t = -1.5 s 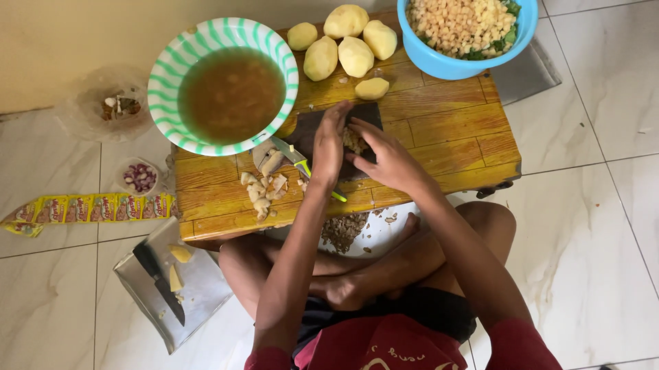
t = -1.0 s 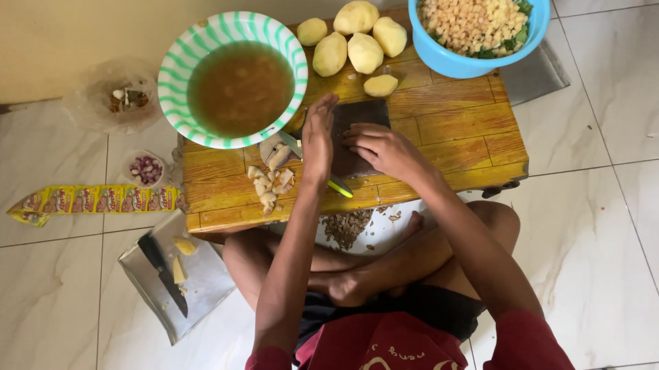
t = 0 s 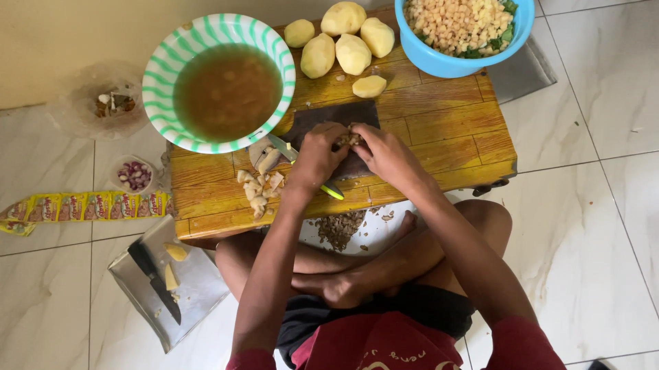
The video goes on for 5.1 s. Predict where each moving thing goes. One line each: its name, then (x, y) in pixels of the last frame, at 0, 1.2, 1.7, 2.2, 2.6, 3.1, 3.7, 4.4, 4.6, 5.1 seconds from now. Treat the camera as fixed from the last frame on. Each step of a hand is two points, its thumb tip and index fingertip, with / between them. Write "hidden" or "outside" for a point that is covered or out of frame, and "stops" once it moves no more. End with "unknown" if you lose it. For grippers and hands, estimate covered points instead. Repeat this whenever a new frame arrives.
handful of chopped ginger: (351, 140) (429, 29) outside outside hidden hidden hidden hidden hidden hidden
left hand: (349, 148)/(351, 131) (422, 30)/(424, 18) unknown
right hand: (358, 149)/(349, 133) (420, 38)/(425, 20) outside outside outside (524, 86)/(532, 89) outside/(499, 4) (431, 1)/(432, 1) (379, 104)/(372, 86) (352, 138)/(348, 129)

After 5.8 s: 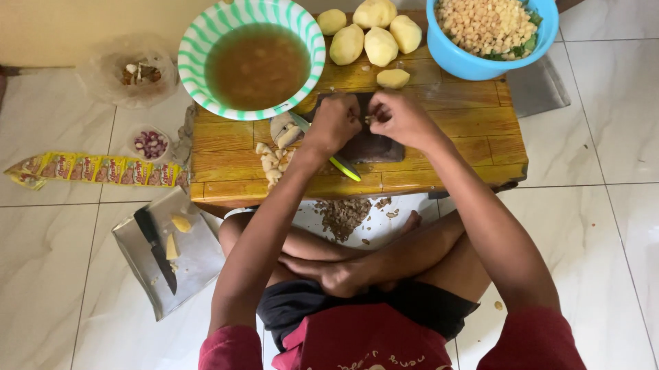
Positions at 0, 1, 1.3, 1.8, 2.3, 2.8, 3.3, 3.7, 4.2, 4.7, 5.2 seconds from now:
few small chopped ginger bits: (368, 119) outside hidden hidden hidden hidden hidden hidden hidden hidden hidden
left hand: (356, 121)/(356, 117) outside (468, 3)/(468, 2) (385, 98)/(392, 93) (356, 128)/(358, 119) (353, 134)/(355, 124) (358, 129)/(355, 120) (397, 80)/(394, 76) (484, 8)/(489, 7) (481, 2)/(487, 1) (449, 18)/(459, 12)
right hand: (366, 128)/(370, 115) outside outside (389, 109)/(387, 101) (369, 127)/(366, 127) (367, 130)/(364, 116) (370, 129)/(368, 118) (401, 84)/(401, 76) (506, 1)/outside outside (479, 19)/(478, 14)

